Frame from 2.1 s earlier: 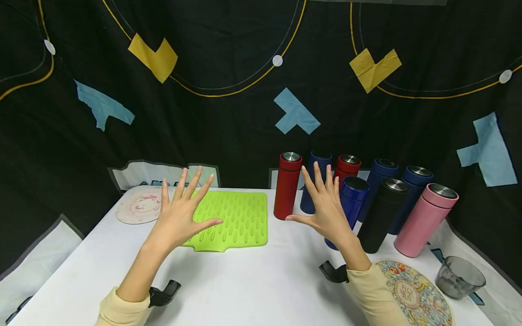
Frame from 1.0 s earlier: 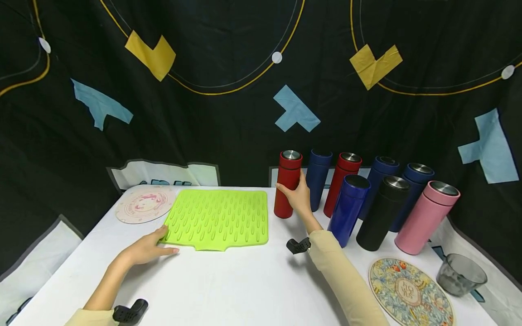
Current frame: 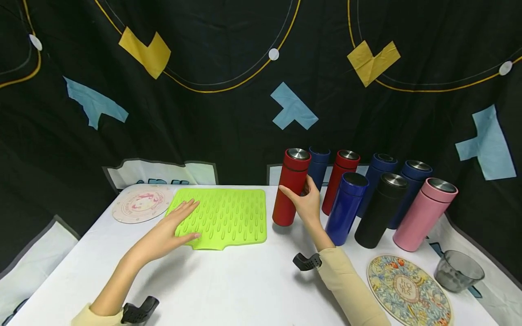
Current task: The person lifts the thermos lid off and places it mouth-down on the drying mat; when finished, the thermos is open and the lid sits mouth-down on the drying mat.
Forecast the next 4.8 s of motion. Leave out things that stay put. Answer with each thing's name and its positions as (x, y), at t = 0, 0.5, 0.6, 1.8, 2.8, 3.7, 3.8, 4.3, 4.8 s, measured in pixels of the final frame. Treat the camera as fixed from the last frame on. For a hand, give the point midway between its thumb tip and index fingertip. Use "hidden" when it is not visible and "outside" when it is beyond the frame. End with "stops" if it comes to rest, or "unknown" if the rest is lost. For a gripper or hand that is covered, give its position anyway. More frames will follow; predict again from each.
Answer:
red thermos body: (290, 195) (289, 194) (291, 193) (280, 213) (287, 208) (287, 210) (287, 212) (290, 209) (287, 214)
red thermos lid with steel top: (297, 158) (285, 160) (275, 165) (239, 208) (237, 203) (239, 208) (239, 209) (240, 203) (239, 209)
left hand: (194, 219) (225, 192) (230, 191) (234, 209) (234, 203) (235, 208) (234, 210) (235, 202) (235, 209)
right hand: (283, 179) (279, 181) (277, 183) (259, 212) (257, 208) (260, 212) (260, 213) (260, 209) (261, 215)

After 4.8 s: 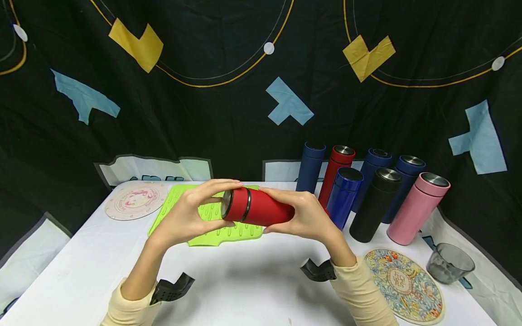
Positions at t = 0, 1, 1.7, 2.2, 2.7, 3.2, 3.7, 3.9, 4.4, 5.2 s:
red thermos body: (282, 210) (282, 211) (280, 195) (279, 187) (275, 184) (274, 178) (273, 172) stops
red thermos lid with steel top: (234, 205) (235, 203) (211, 185) (180, 179) (175, 189) (178, 191) stops
left hand: (230, 205) (229, 203) (206, 185) (176, 177) (172, 187) (174, 189) (176, 191) (175, 191) (170, 189) (186, 210)
right hand: (256, 211) (258, 210) (262, 198) (262, 189) (263, 179) (269, 166) (269, 161) (268, 160) (269, 163) (278, 176)

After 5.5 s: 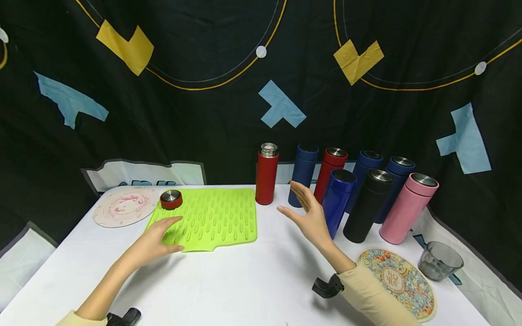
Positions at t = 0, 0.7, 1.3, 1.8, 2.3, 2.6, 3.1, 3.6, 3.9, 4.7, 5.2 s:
glossy blue thermos body: (334, 211) (334, 211) (334, 211) (332, 211) (333, 211) (327, 211) (304, 211) (284, 200) (279, 204) (279, 216) (280, 216)
glossy blue thermos lid with black top: (343, 180) (343, 180) (343, 180) (343, 180) (342, 180) (335, 179) (300, 181) (264, 177) (253, 190) (241, 211) (239, 214)
left hand: (178, 230) (171, 245) (171, 245) (171, 245) (176, 235) (190, 221) (216, 203) (233, 191) (240, 199) (241, 213) (238, 215)
right hand: (280, 194) (332, 201) (339, 194) (331, 195) (330, 196) (323, 195) (297, 197) (270, 192) (263, 200) (258, 215) (255, 217)

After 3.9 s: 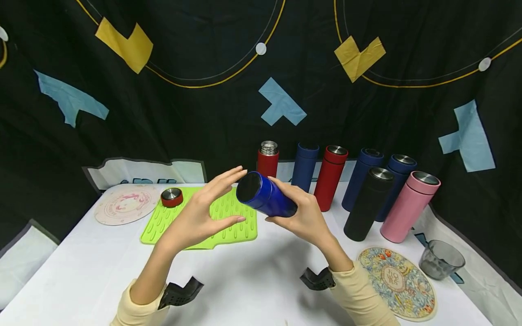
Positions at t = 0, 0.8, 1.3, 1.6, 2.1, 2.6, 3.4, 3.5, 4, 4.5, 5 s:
glossy blue thermos body: (278, 202) (278, 214) (279, 214) (281, 212) (284, 207) (277, 219) (279, 218) (277, 221) (279, 220) (285, 213) (287, 212)
glossy blue thermos lid with black top: (252, 188) (240, 210) (238, 212) (238, 208) (238, 201) (238, 212) (236, 210) (235, 213) (238, 211) (238, 204) (241, 204)
left hand: (239, 197) (239, 212) (237, 214) (236, 207) (237, 200) (239, 215) (240, 209) (240, 215) (237, 213) (238, 203) (240, 203)
right hand: (263, 199) (257, 214) (254, 215) (254, 211) (255, 209) (255, 219) (253, 217) (253, 220) (256, 218) (255, 213) (258, 213)

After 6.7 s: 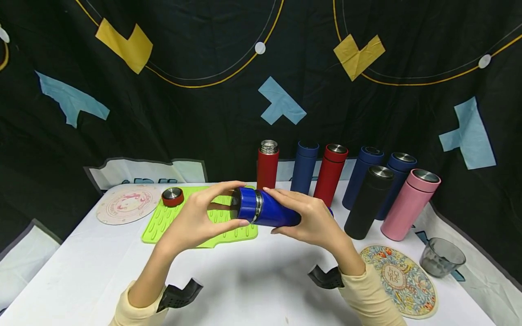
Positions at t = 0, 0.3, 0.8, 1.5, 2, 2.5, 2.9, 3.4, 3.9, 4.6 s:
glossy blue thermos body: (289, 211) (290, 209) (290, 215) (287, 212) (283, 207) (283, 198) (278, 195) (273, 192) (268, 190) (271, 188)
glossy blue thermos lid with black top: (244, 205) (245, 203) (248, 210) (246, 206) (228, 195) (203, 187) (199, 187) (197, 189) (196, 194) (198, 194)
left hand: (240, 204) (240, 201) (242, 210) (241, 205) (222, 193) (198, 185) (196, 184) (194, 186) (194, 190) (195, 191)
right hand: (264, 212) (264, 209) (266, 216) (265, 214) (270, 207) (270, 195) (268, 190) (263, 185) (262, 179) (267, 175)

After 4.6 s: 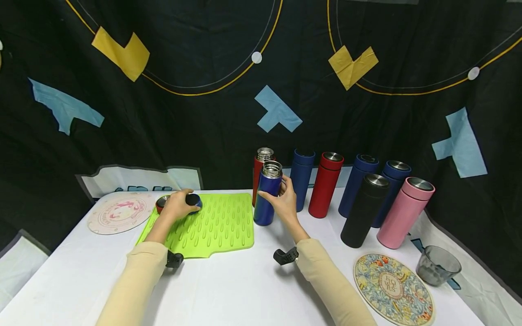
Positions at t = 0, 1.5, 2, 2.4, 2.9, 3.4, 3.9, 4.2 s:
matte navy thermos: (300, 179) (300, 179) (300, 179) (300, 179) (299, 180) (299, 185) (299, 188) (294, 193)
left hand: (191, 198) (185, 220) (178, 233) (176, 239) (177, 239) (185, 224) (214, 201) (227, 199)
right hand: (263, 183) (291, 178) (295, 175) (295, 174) (295, 175) (295, 179) (295, 179) (288, 185)

